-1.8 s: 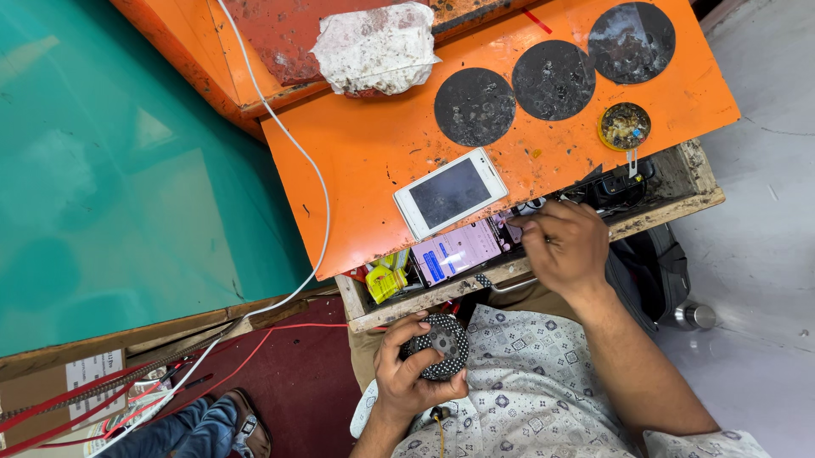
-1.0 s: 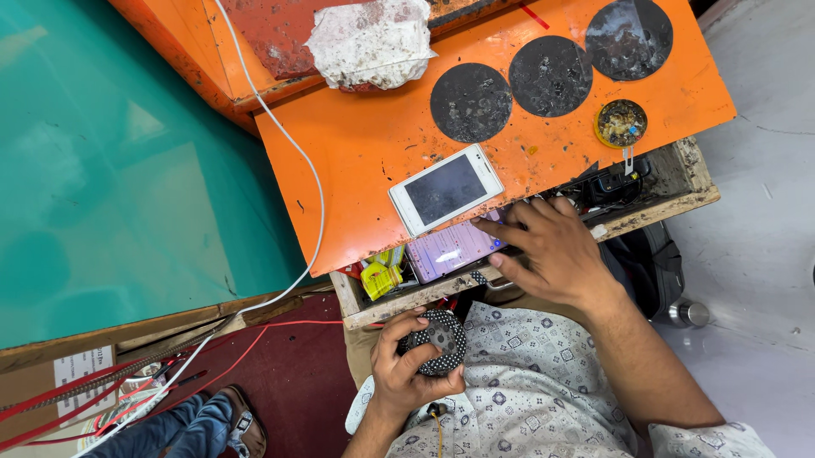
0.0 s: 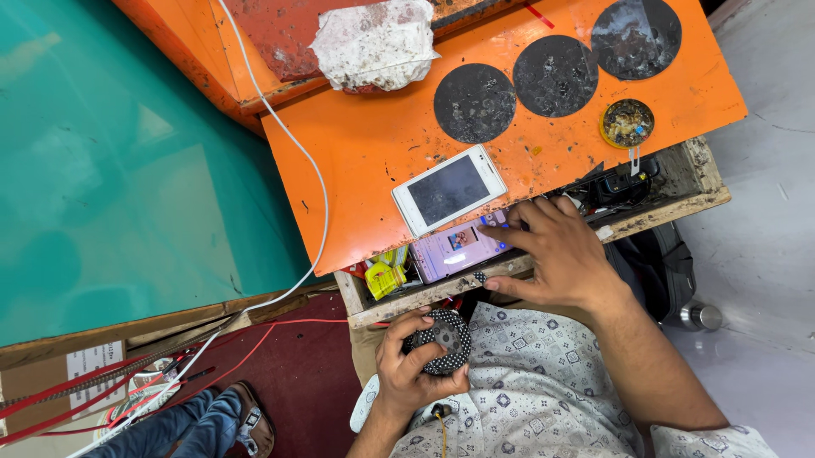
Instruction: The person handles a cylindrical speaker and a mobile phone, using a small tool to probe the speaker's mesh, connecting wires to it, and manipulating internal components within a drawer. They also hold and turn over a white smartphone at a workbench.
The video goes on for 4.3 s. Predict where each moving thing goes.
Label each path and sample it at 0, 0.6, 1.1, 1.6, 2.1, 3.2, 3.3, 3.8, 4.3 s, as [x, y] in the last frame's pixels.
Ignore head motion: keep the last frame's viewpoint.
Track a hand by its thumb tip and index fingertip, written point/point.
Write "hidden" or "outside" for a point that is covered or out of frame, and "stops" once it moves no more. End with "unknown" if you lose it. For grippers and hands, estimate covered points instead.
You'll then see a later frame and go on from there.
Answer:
right hand: [491, 291]/[493, 239] [494, 300]/[495, 246] [499, 303]/[495, 247] [497, 304]/[490, 246] [481, 298]/[483, 246] [467, 288]/[482, 218] [468, 288]/[481, 218] [470, 292]/[491, 245] [470, 293]/[495, 255]

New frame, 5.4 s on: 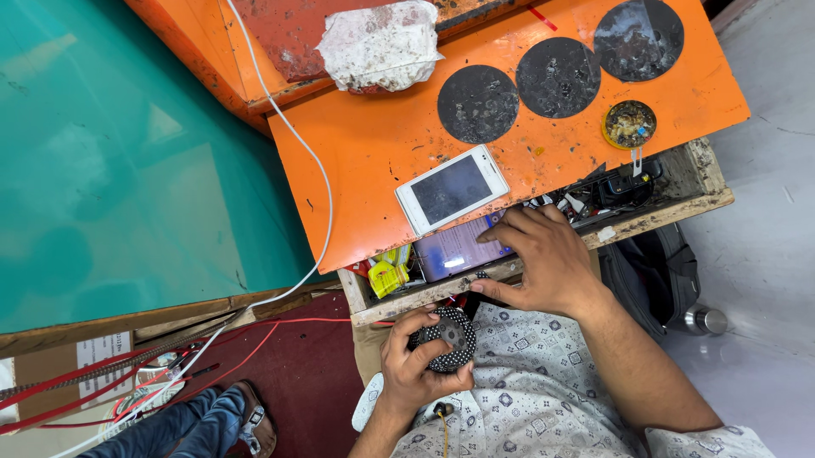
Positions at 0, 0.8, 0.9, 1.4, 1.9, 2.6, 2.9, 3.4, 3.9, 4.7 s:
black cylindrical mesh speaker: [444, 340] [443, 341] [446, 342] [442, 341] [442, 341] [445, 316] [443, 295] [448, 315] [448, 309] [448, 325]
left hand: [471, 360]/[445, 347] [471, 361]/[444, 348] [471, 361]/[445, 348] [470, 361]/[443, 347] [464, 358]/[442, 346] [449, 326]/[442, 321] [440, 298]/[433, 286] [450, 319]/[438, 316] [450, 318]/[443, 322] [450, 336]/[446, 335]
right hand: [473, 292]/[486, 244] [476, 297]/[495, 256] [477, 303]/[489, 255] [484, 313]/[488, 258] [493, 299]/[513, 265] [491, 294]/[509, 269] [481, 278]/[504, 260] [483, 280]/[507, 262] [479, 278]/[504, 262] [488, 260]/[510, 265]

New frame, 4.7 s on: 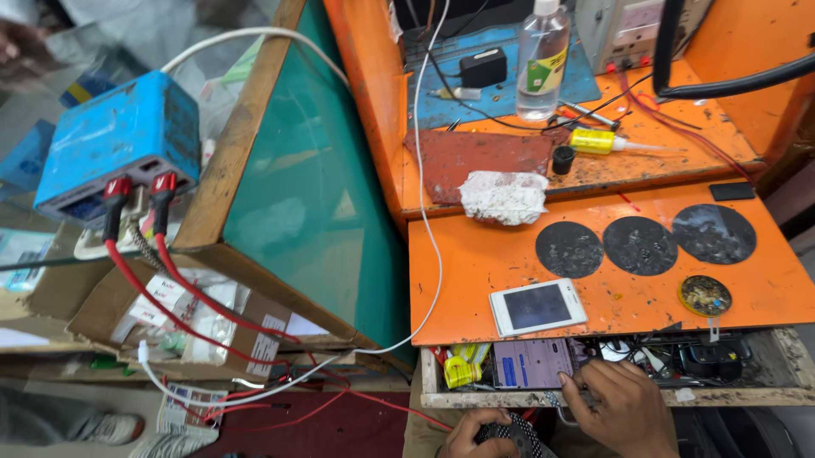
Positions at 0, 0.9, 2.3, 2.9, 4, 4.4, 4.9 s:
black cylindrical mesh speaker: [512, 439] [511, 441] outside outside outside outside outside
left hand: [513, 451]/[508, 448] outside/[513, 441] outside/[506, 441] outside/[514, 457] outside outside outside
right hand: [563, 378]/[583, 388] [560, 393]/[581, 398] outside/[502, 431] outside/[502, 432] outside/[448, 443] outside/[452, 449] outside/[466, 446]

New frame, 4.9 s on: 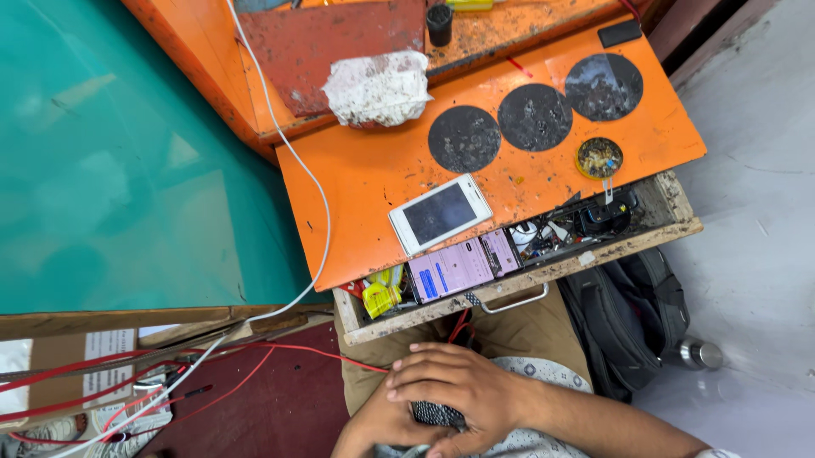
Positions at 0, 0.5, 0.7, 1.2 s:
black cylindrical mesh speaker: [437, 412] [411, 367] [394, 349] [400, 304]
yellow glue bottle: [474, 4] [474, 4] [474, 4] outside
left hand: [446, 436]/[452, 391] [432, 390]/[406, 326] [410, 323]/[410, 297] [403, 302]/[411, 283]
right hand: outside/[395, 396] [496, 178]/[495, 160] [488, 22]/outside outside

